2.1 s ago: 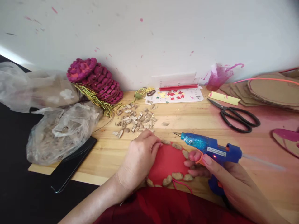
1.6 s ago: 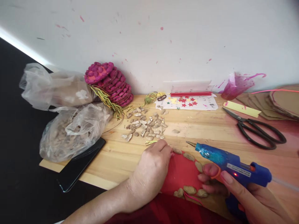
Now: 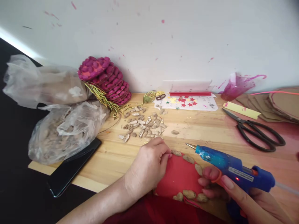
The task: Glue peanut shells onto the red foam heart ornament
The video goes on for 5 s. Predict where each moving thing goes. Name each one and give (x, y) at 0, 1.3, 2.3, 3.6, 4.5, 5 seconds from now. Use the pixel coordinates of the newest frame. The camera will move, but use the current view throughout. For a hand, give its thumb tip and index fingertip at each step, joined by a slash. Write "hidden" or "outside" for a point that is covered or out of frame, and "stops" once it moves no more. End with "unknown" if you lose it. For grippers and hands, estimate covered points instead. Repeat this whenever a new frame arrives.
blue hot glue gun: (234, 170) (235, 171) (244, 174) (285, 195) (280, 181) (291, 187)
red foam heart ornament: (178, 177) (178, 177) (178, 177) (183, 186) (188, 176) (191, 186)
left hand: (167, 153)/(172, 158) (158, 167)/(175, 155) (159, 163)/(173, 155) (158, 188)/(163, 158) (161, 154)/(172, 141) (170, 168)/(173, 148)
right hand: (217, 175)/(206, 172) (223, 178)/(208, 174) (229, 178)/(216, 179) (265, 192)/(243, 191) (259, 179)/(240, 182) (267, 182)/(252, 183)

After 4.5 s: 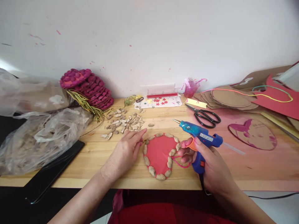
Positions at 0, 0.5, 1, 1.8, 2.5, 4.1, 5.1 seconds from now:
blue hot glue gun: (202, 136) (206, 137) (212, 137) (210, 135) (213, 140) (203, 129) hidden
red foam heart ornament: (160, 154) (158, 157) (156, 148) (168, 153) (168, 154) (164, 146) (164, 146)
left hand: (139, 142)/(147, 130) (142, 147)/(146, 133) (137, 152)/(135, 144) (154, 176)/(164, 183) (156, 173)/(158, 172) (122, 134)/(124, 129) (113, 141)/(116, 142)
right hand: (193, 138)/(187, 145) (197, 138)/(192, 143) (200, 137)/(194, 142) (200, 137)/(196, 142) (199, 143)/(197, 144) (193, 131)/(194, 132) unknown

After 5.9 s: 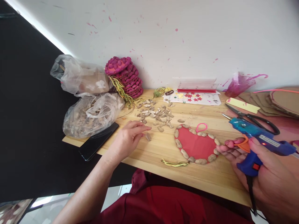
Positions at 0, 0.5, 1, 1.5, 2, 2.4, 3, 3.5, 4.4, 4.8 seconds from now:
blue hot glue gun: (261, 137) (264, 137) (263, 137) (259, 137) (266, 137) (269, 139) (269, 138) (282, 142) (270, 140) (267, 140)
peanut shell: (149, 136) (152, 138) (151, 138) (150, 138) (152, 138) (153, 138) (159, 137) (182, 139) (193, 139) (192, 140)
left hand: (144, 132)/(150, 131) (150, 138)/(151, 137) (150, 137)/(152, 136) (146, 135)/(150, 134) (148, 138)/(151, 137) (151, 137)/(152, 137) (156, 137)/(157, 136) (178, 137)/(181, 137) (190, 136)/(192, 139) (191, 138)/(192, 140)
right hand: (240, 138)/(241, 140) (253, 138)/(241, 143) (252, 137)/(240, 143) (244, 138)/(236, 140) (252, 138)/(241, 143) (254, 138)/(243, 144) (256, 138)/(243, 143) (260, 141)/(250, 144) (251, 141)/(242, 145) (249, 141)/(237, 142)

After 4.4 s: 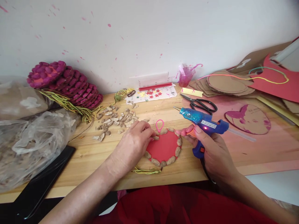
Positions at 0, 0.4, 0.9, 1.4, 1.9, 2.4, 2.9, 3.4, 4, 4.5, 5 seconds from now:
blue hot glue gun: (205, 122) (204, 122) (203, 122) (204, 122) (208, 121) (216, 128) stops
peanut shell: (156, 138) (156, 137) (156, 137) (155, 137) (156, 138) (161, 138) (173, 137) stops
left hand: (152, 135)/(155, 138) (154, 137)/(156, 138) (154, 137)/(157, 138) (149, 134)/(151, 135) (150, 139)/(156, 139) (157, 139)/(160, 139) (169, 137)/(168, 138) (161, 135)/(164, 134) (159, 137)/(161, 139) (116, 131)/(119, 130) (115, 127)/(116, 123)
right hand: (194, 126)/(189, 132) (193, 127)/(186, 130) (193, 127)/(186, 132) (193, 127)/(186, 129) (197, 125)/(193, 130) (205, 131)/(201, 137) stops

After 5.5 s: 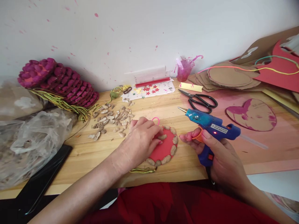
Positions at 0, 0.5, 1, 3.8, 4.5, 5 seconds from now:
peanut shell: hidden hidden hidden hidden (96, 115) (110, 149)
left hand: (161, 139)/(162, 138) (158, 133)/(162, 137) (153, 130)/(159, 132) (92, 118)/(98, 121) (95, 118)/(99, 114) (103, 147)/(108, 146)

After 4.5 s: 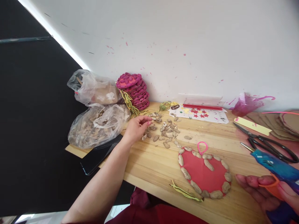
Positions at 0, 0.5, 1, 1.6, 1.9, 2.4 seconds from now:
peanut shell: (151, 120) (157, 155) (160, 155) (200, 160) (203, 161) (203, 161)
left hand: (151, 123)/(152, 120) (153, 150)/(155, 151) (155, 156)/(161, 152) (191, 161)/(200, 159) (195, 161)/(203, 161) (198, 161)/(203, 163)

